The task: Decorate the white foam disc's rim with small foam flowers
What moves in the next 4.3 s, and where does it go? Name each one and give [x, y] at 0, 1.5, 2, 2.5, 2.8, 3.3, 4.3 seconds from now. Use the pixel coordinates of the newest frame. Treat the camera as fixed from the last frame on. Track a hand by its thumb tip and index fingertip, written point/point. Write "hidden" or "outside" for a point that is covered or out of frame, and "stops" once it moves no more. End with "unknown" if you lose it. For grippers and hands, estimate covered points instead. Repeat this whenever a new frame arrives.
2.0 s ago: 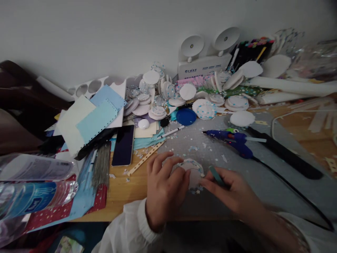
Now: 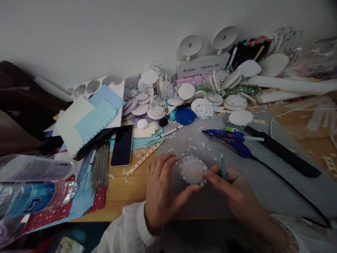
white foam disc with flower-decorated rim: [193, 171] [182, 171] [182, 171] [184, 173] [183, 171] stops
teal tweezers: [223, 169] hidden [260, 173] [256, 167] [255, 166] [218, 154] [213, 153]
left hand: [196, 183]/[183, 162] [190, 196]/[180, 155] [187, 186]/[183, 162] [190, 188]/[184, 168] [189, 184]/[183, 167] [191, 194]/[180, 165] [186, 180]/[181, 158]

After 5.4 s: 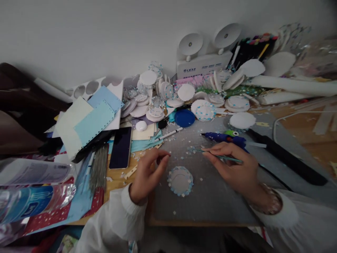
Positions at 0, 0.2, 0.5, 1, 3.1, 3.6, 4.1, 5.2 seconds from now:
teal tweezers: [221, 156] [213, 154] [204, 157] [198, 160] hidden [203, 176] [171, 172] [163, 179]
blue hot glue gun: [230, 141] [230, 141] [230, 141] [230, 141] [230, 141] [230, 141] [230, 141] [246, 130]
left hand: [168, 156]/[171, 157] [170, 153]/[172, 152] [173, 158]/[174, 153] [175, 158]/[175, 159] [174, 155]/[175, 156] [169, 156]/[171, 161] [174, 174]/[179, 183] [172, 163]/[169, 177]
right hand: [206, 153]/[211, 156] [201, 154]/[205, 157] [196, 157]/[198, 159] [193, 160]/[195, 162] unknown

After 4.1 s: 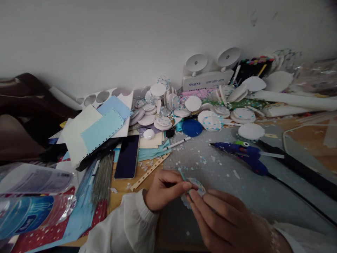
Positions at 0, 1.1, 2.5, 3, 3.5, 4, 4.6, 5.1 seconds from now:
teal tweezers: [186, 183] [177, 191] [180, 190] [179, 192] [179, 193] [180, 193] [180, 194] [184, 202]
blue hot glue gun: [242, 153] [260, 141] [231, 157] [230, 156] [229, 157] [238, 149] [252, 153] [252, 153]
left hand: [192, 183]/[195, 195] [186, 173]/[182, 188] [191, 175]/[184, 191] [192, 177]/[185, 194] [192, 178]/[185, 195] [192, 178]/[186, 195] [183, 171]/[186, 184] [183, 171]/[171, 188]
right hand: [201, 218]/[192, 219] [248, 153]/[261, 152] [221, 164]/[231, 169] [223, 164]/[233, 168] [225, 164]/[235, 171] [226, 157]/[236, 154] [267, 175]/[284, 172] [185, 197]/[179, 193]

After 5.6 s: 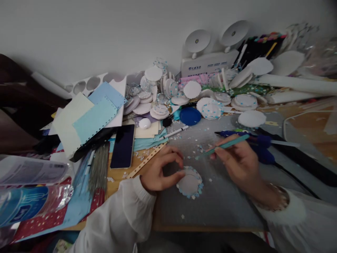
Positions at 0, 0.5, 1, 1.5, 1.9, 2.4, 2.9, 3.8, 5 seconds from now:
teal tweezers: [223, 146] [216, 154] [213, 156] [212, 155] [210, 156] [218, 149] [224, 149] [216, 152] [222, 162]
small foam flower: [197, 158] [198, 170] [194, 171] [195, 170] [193, 171] hidden hidden hidden hidden
small foam flower: hidden hidden hidden hidden hidden hidden hidden [194, 150] [188, 161]
left hand: [187, 174]/[184, 170] [189, 175]/[186, 176] [189, 175]/[186, 176] [190, 174]/[187, 176] [189, 174]/[187, 175] [187, 170]/[189, 172] [195, 185]/[193, 174] [164, 147]/[165, 168] [187, 164]/[190, 165]
right hand: [217, 148]/[218, 148] [210, 157]/[214, 159] [206, 159]/[211, 161] [206, 157]/[209, 159] [205, 158]/[209, 160] [214, 150]/[214, 150] [209, 150]/[215, 148] [208, 152]/[207, 152] [211, 165]/[216, 164]

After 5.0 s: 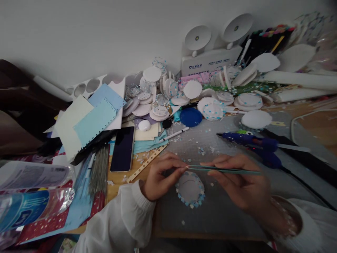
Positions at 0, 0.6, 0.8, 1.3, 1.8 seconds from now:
teal tweezers: [224, 169] [228, 164] [232, 179] [179, 189] [165, 188]
small foam flower: [187, 167] [190, 161] [192, 154] [172, 154] [177, 157]
left hand: [187, 169]/[190, 170] [186, 168]/[189, 168] [183, 166]/[189, 168] [176, 164]/[178, 178] [178, 167]/[172, 183]
right hand: [211, 172]/[217, 171] [216, 166]/[224, 167] [215, 174]/[217, 177] [214, 192]/[198, 190] [258, 158]/[266, 152]

